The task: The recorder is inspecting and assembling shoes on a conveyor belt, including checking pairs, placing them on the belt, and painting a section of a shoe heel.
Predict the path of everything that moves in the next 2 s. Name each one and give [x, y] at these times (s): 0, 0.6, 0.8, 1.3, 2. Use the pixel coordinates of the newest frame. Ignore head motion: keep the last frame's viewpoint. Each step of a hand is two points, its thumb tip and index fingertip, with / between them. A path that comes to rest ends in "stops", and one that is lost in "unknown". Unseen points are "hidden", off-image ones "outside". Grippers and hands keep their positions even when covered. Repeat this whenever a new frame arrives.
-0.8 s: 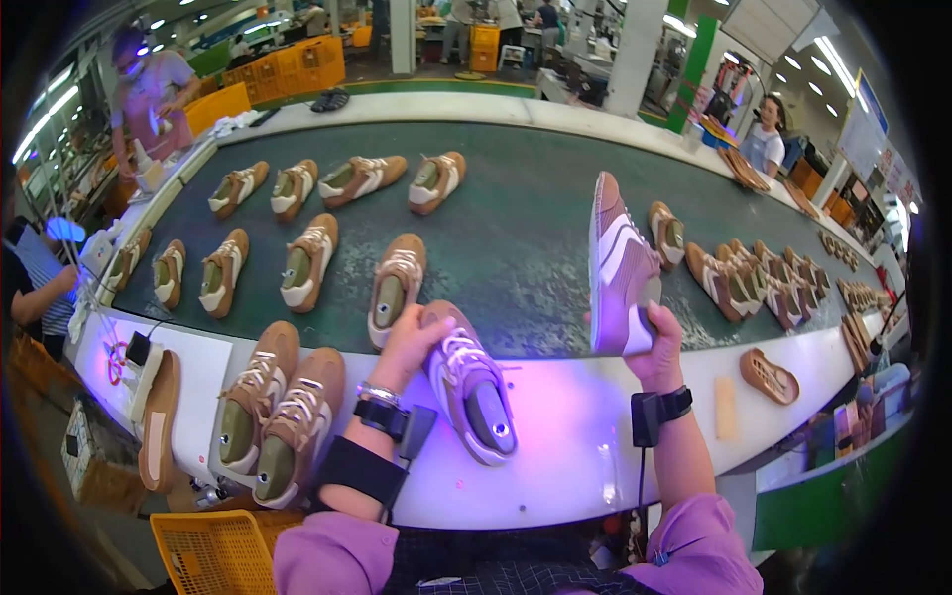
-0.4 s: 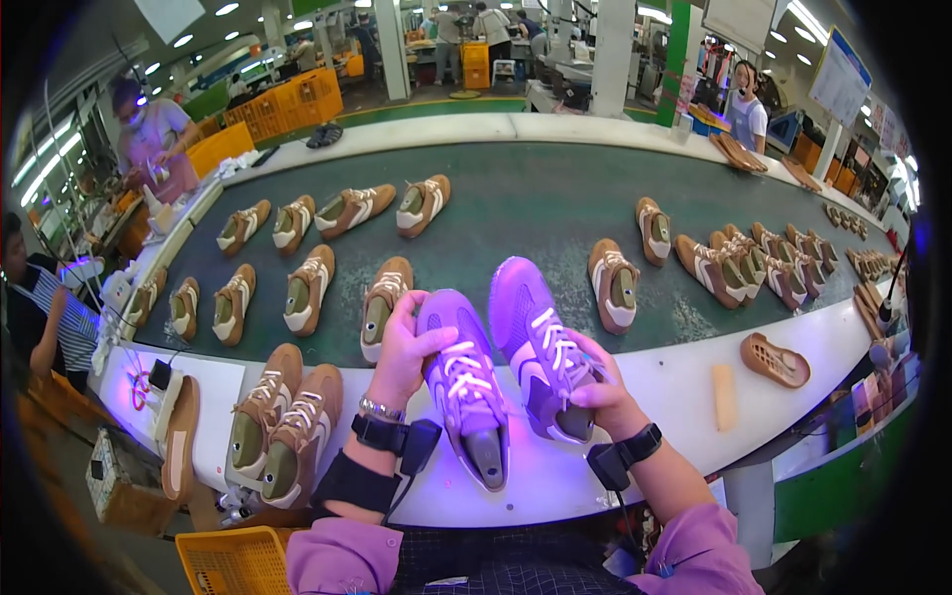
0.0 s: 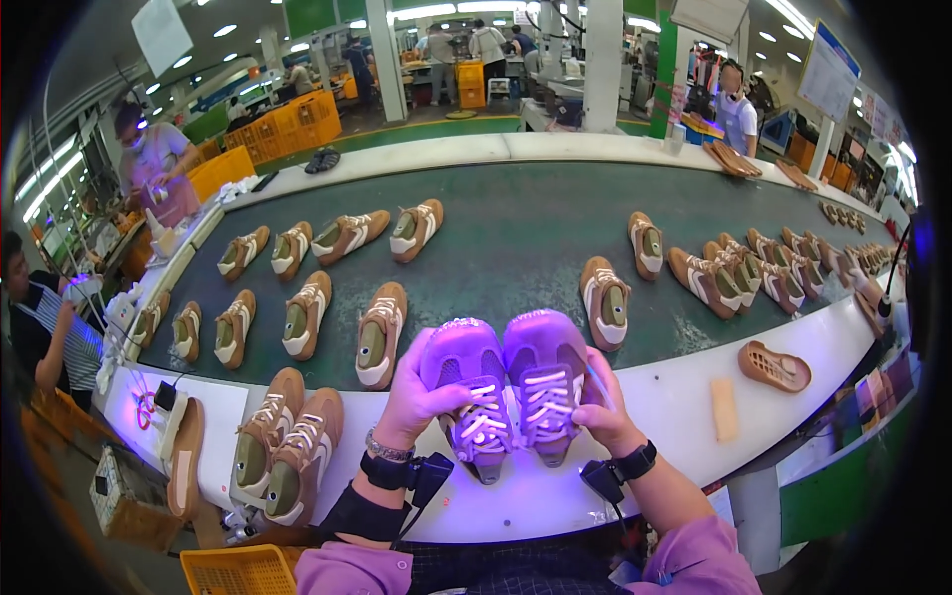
brown sneaker with white stripes: [470, 394] [462, 356] [443, 356] [451, 362] [457, 363]
brown sneaker with white stripes: [546, 384] [573, 343] [579, 349] [588, 355] hidden
left hand: [471, 399]/[456, 335] [439, 354]/[468, 342] [431, 355]/[445, 341] [442, 361]/[453, 350] [448, 362]/[460, 350]
right hand: [577, 418]/[567, 342] [592, 329]/[558, 322] [601, 339]/[575, 326] [605, 346]/[582, 337] unknown

